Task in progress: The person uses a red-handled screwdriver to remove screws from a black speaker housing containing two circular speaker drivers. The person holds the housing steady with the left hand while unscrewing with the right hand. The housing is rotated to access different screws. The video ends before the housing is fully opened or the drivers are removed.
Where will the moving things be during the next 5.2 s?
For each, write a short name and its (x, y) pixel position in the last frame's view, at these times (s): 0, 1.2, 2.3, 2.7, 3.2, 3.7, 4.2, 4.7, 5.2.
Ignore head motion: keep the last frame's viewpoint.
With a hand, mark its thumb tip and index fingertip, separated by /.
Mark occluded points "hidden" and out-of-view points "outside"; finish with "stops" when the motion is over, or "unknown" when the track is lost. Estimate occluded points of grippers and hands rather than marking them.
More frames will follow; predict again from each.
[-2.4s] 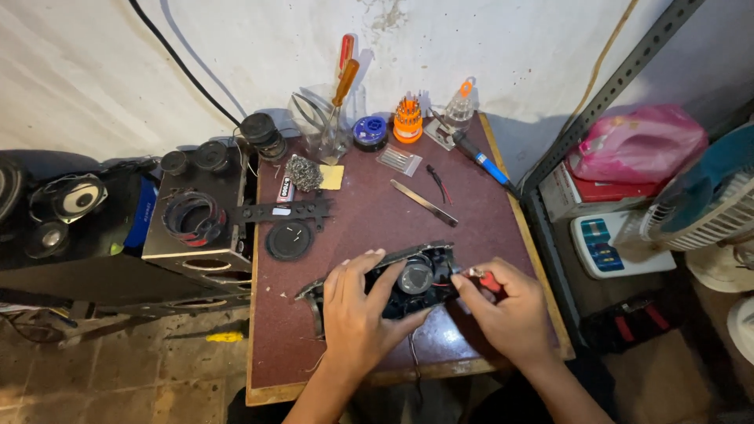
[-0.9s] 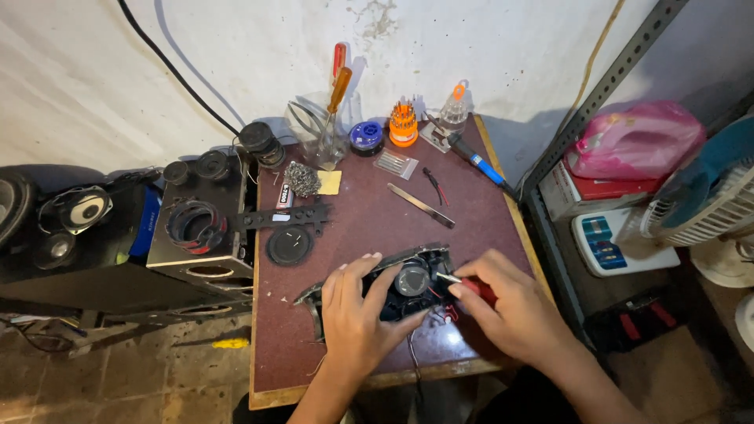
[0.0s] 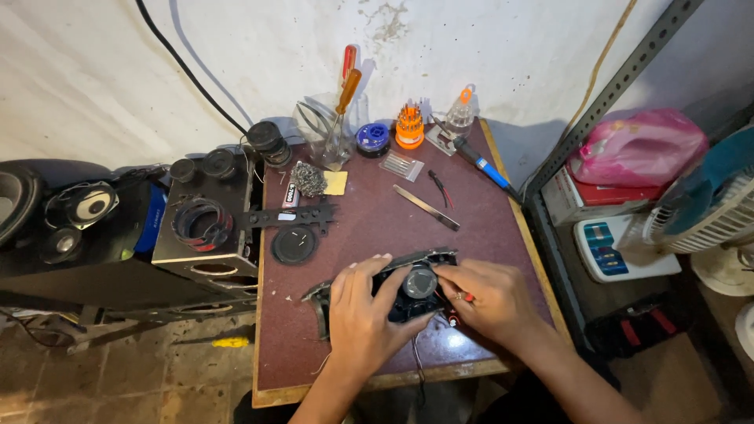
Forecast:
red-handled screwdriver: (463, 294) (467, 299) (461, 296) (455, 287) (452, 293) (481, 290) (466, 287) hidden hidden
right hand: (444, 279)/(435, 271) (449, 281)/(446, 280) (441, 278)/(431, 269) (441, 278)/(431, 266) (444, 272)/(437, 277) (456, 279)/(457, 263) (457, 291)/(452, 275) (444, 286)/(442, 269) (441, 287)/(441, 279)

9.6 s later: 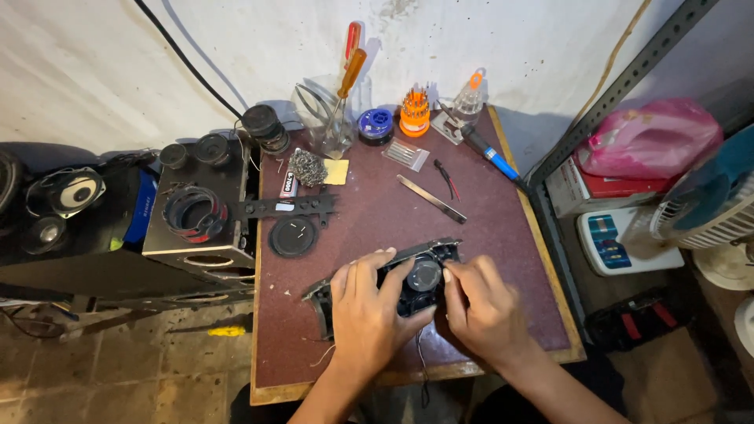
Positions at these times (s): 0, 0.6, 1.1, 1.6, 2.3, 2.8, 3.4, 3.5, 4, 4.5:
red-handled screwdriver: hidden (458, 275) (458, 277) hidden hidden (466, 272) (472, 267) (473, 267) (472, 268) hidden
right hand: (449, 275)/(448, 267) (447, 266)/(445, 264) (445, 264)/(445, 265) (447, 271)/(446, 268) (447, 268)/(445, 261) (453, 262)/(450, 263) (452, 257)/(448, 259) (454, 257)/(451, 261) (454, 260)/(450, 260) (446, 267)/(460, 280)

